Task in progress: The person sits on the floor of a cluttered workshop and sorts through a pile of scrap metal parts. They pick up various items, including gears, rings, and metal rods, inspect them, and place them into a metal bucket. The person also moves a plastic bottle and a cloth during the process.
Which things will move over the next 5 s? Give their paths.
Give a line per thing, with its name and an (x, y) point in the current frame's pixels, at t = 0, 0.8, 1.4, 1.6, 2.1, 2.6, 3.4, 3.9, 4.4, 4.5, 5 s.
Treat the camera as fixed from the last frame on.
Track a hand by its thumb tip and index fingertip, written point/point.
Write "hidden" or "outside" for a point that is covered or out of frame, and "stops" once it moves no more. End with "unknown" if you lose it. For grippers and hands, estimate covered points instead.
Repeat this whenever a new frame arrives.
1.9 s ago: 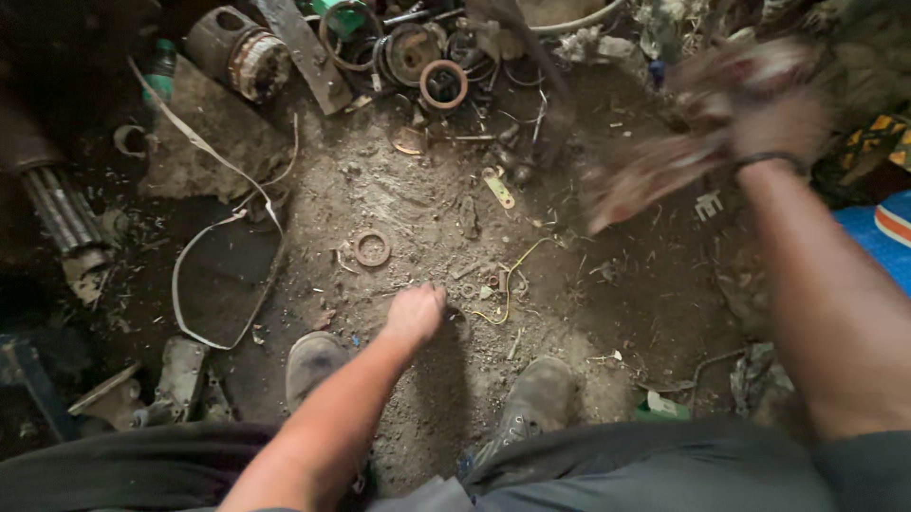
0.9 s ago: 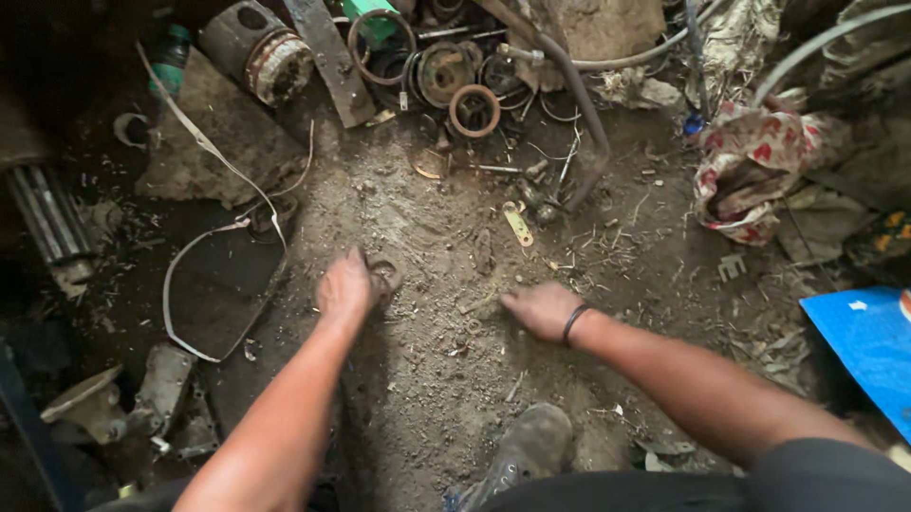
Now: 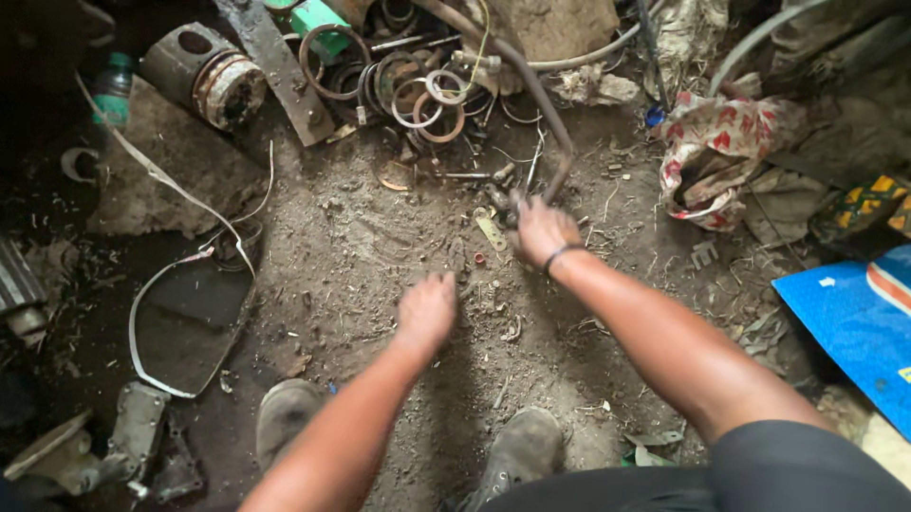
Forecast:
knobby metal fitting: (505, 203) (448, 10) hidden hidden hidden hidden hidden hidden hidden hidden hidden
bent rusty metal pipe: (524, 71) (533, 69) (542, 68) (511, 46) (471, 38) stops
dirty engine piston: (205, 75) (205, 75) (205, 75) (205, 75) (205, 75) (196, 51) (133, 419) (95, 445) (108, 439) stops
metal rocker arm: hidden hidden hidden hidden hidden (393, 234) (393, 234) (393, 234) (393, 234) (393, 234) (413, 191)
left hand: (442, 288)/(444, 277) (455, 276)/(458, 267) (426, 217)/(407, 198) (401, 279)/(387, 266) (202, 205)/(144, 175) (234, 84)/(118, 6) (118, 482)/(62, 369) (97, 502)/(67, 454) (222, 250)/(223, 235) (307, 179)/(308, 167) (385, 198)/(384, 183)
right hand: (519, 229)/(524, 204) (484, 53)/(498, 17) (557, 160)/(581, 146) (552, 133)/(560, 137) (605, 134)/(658, 103) (569, 242)/(578, 227) (522, 226)/(526, 208) (543, 250)/(548, 235) (550, 246)/(552, 231) (556, 246)/(560, 230) (565, 258)/(563, 239)

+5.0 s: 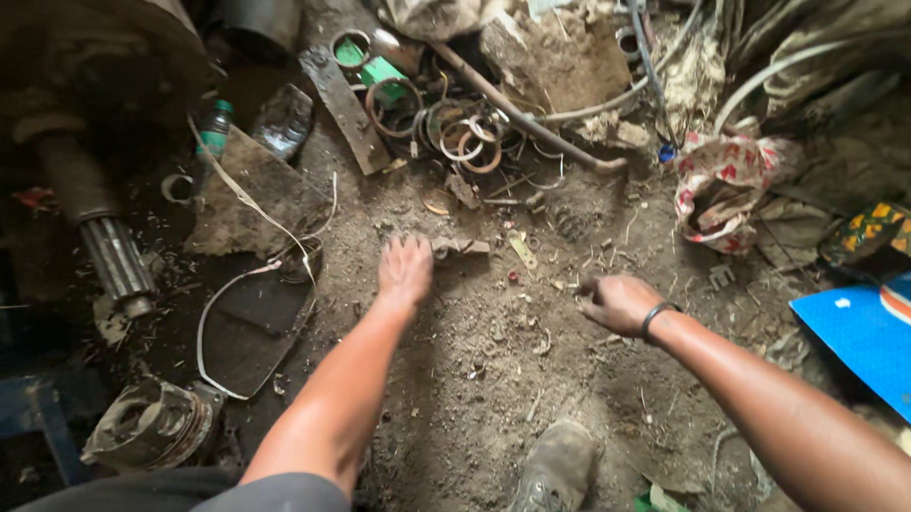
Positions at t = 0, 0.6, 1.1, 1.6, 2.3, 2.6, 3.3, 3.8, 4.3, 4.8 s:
metal rocker arm: (444, 246) (452, 82) stops
white plastic strap: (278, 263) (278, 263) (278, 263) (278, 263) (334, 279) (352, 294) (379, 236) (404, 185) (390, 296) (259, 254)
left hand: (420, 254)/(420, 242) (456, 112)/(429, 89) (345, 314)/(302, 302) (349, 303)/(286, 277) (358, 302)/(361, 277) (367, 304)/(371, 289) unknown
right hand: (582, 308)/(580, 292) (579, 298)/(581, 281) (558, 291)/(563, 280) (521, 292)/(524, 278) (528, 305)/(529, 292) (527, 307)/(527, 295) (423, 281)/(412, 232) (377, 310)/(366, 281) (548, 292)/(538, 280) (583, 164)/(577, 165)

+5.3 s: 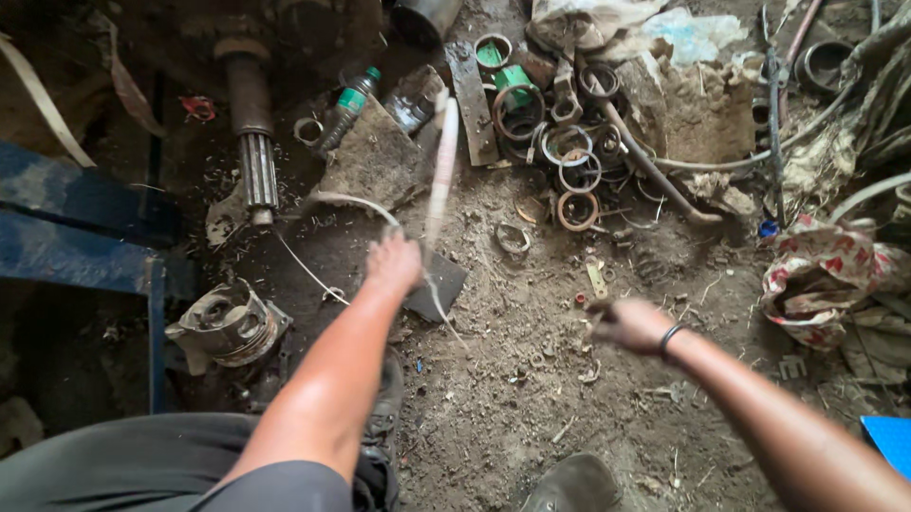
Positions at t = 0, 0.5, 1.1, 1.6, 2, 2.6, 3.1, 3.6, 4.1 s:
white plastic strap: (420, 235) (445, 235) (613, 299) (634, 274) (897, 372) (725, 305) (725, 305) (725, 305) (785, 333)
dark square sheet: (434, 284) (412, 271) (581, 325) (638, 314) outside (879, 419) stops
left hand: (416, 267)/(408, 253) (448, 286)/(449, 251) (603, 325)/(584, 305) (626, 270)/(602, 236) (454, 217)/(430, 209) (450, 240)/(433, 233) (368, 375)/(359, 365) (419, 358)/(412, 358) (560, 356)/(557, 352)
right hand: (590, 332)/(589, 310) (607, 322)/(610, 307) (624, 262)/(605, 239) (666, 305)/(668, 276) (698, 406)/(695, 394) (632, 313)/(626, 306) (596, 320)/(599, 314) (612, 351)/(607, 341) (718, 327)/(719, 331)

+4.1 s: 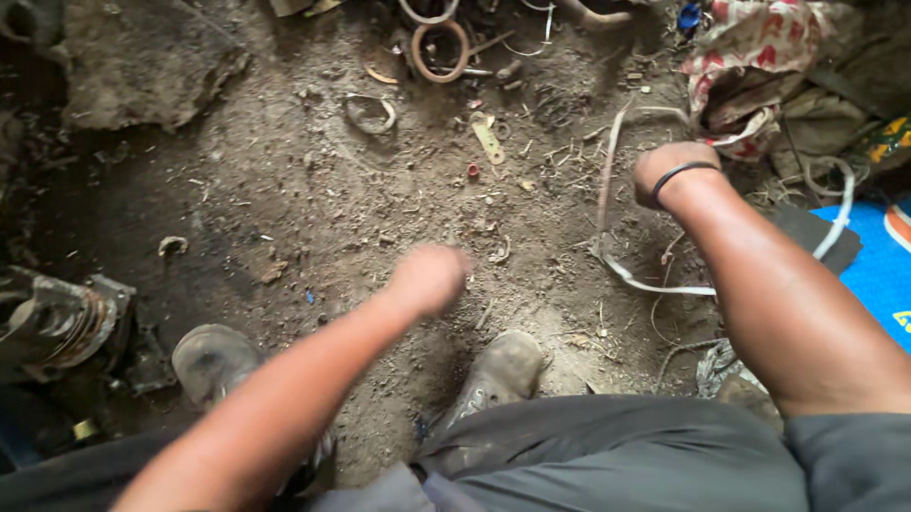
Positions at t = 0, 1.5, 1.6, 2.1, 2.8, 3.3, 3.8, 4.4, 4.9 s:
white plastic strap: (697, 213) (638, 173) stops
flat dirty cardboard scrap: (149, 60) (149, 60) (149, 60) (149, 60) (187, 101) (151, 235) (120, 352) hidden hidden
plastic bottle with green label: (31, 4) (31, 4) (31, 4) (31, 4) (31, 4) (31, 4) (31, 4) (31, 4) (42, 35)
left hand: (457, 275)/(454, 269) (336, 100)/(336, 87) (311, 48)/(315, 31) outside (147, 66)/(124, 26) (128, 187)/(131, 182) (189, 371)/(199, 363) (94, 327)/(103, 322) (80, 56)/(61, 55)
right hand: (641, 183)/(645, 183) (517, 114)/(525, 86) (506, 96)/(512, 67) (484, 105)/(501, 77) (421, 63)/(451, 38) (382, 64)/(405, 39) (323, 83)/(332, 67) (377, 108)/(396, 92) (370, 115)/(383, 96)

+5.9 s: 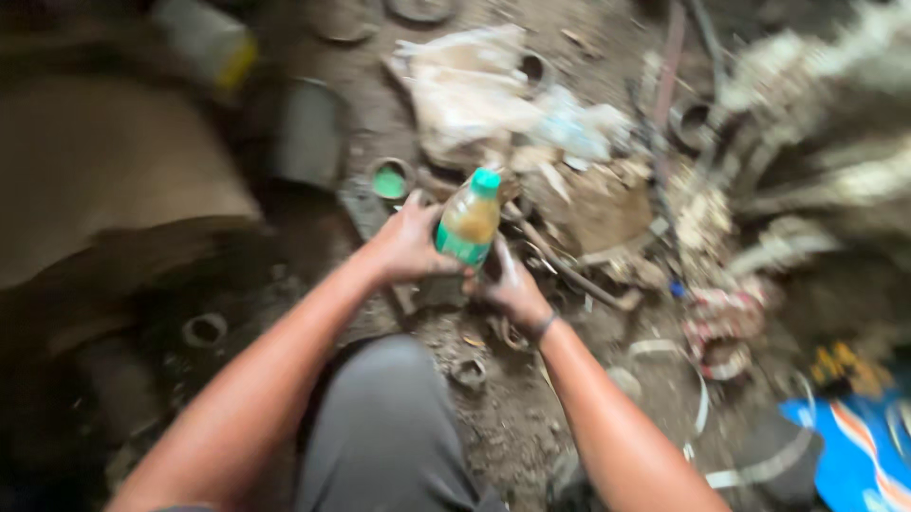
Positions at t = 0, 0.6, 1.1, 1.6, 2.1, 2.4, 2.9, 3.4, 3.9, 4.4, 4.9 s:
plastic bottle with green label: (468, 220) (646, 262) (715, 273) (677, 343) stops
copper-colored metal ring: (520, 329) (520, 329) (520, 329) (520, 329) (516, 335) (515, 321) (509, 305) stops
crumpled brown paper sheet: (598, 210) (598, 210) (598, 210) (598, 210) (598, 210) (598, 210) (586, 194) (562, 195) (709, 150) (586, 166) (494, 152)
left hand: (465, 271)/(456, 209) (625, 305)/(628, 245) (593, 285)/(582, 248) (546, 240)/(531, 232) (532, 229)/(519, 213) (523, 235)/(508, 219) (535, 232)/(523, 217) (506, 260)/(495, 233) (531, 246)/(523, 205) (579, 237)/(558, 125) (485, 172)/(497, 167)
right hand: (467, 286)/(485, 232) (647, 298)/(651, 265) (716, 294)/(706, 281) (633, 332)/(647, 342) (500, 337)/(527, 329) (517, 321)/(536, 311) (546, 224)/(555, 207) (538, 223)/(566, 178) (725, 189)/(762, 160) (624, 227)/(634, 140) (510, 203)/(580, 113)

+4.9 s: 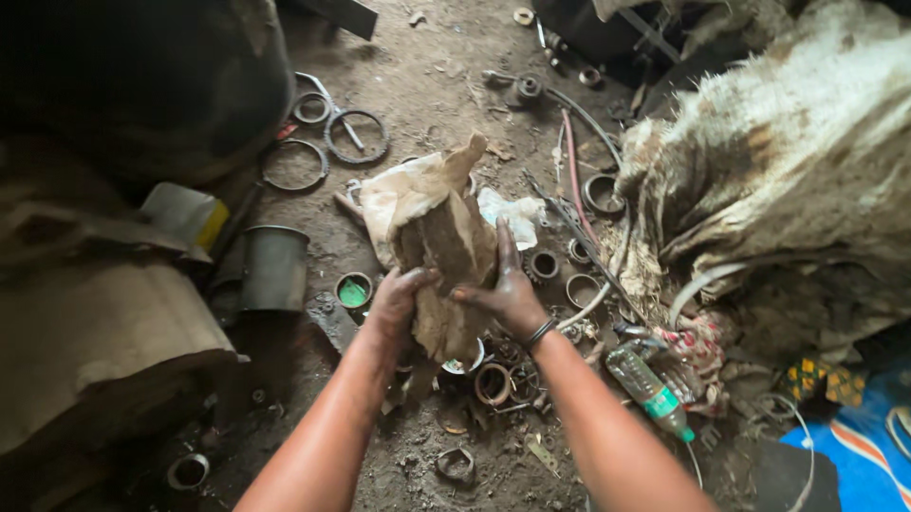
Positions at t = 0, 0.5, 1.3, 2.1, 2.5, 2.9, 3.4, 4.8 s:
crumpled brown paper sheet: (444, 256) (420, 389) hidden hidden hidden hidden hidden hidden
long black rod: (581, 242) (581, 242) hidden hidden hidden hidden hidden (744, 150)
left hand: (434, 273)/(445, 268) (356, 294)/(325, 287) (384, 249)/(368, 241) (371, 239)/(341, 240) (401, 263)/(375, 252) (476, 291)/(454, 264) (496, 325)/(495, 299) (501, 348)/(504, 326)
right hand: (457, 294)/(499, 218) (438, 401)/(433, 364) (460, 139)/(485, 105) (578, 191)/(585, 215) (568, 263)/(584, 261) (621, 255)/(626, 225) (617, 290)/(622, 272) (709, 155)/(698, 151)

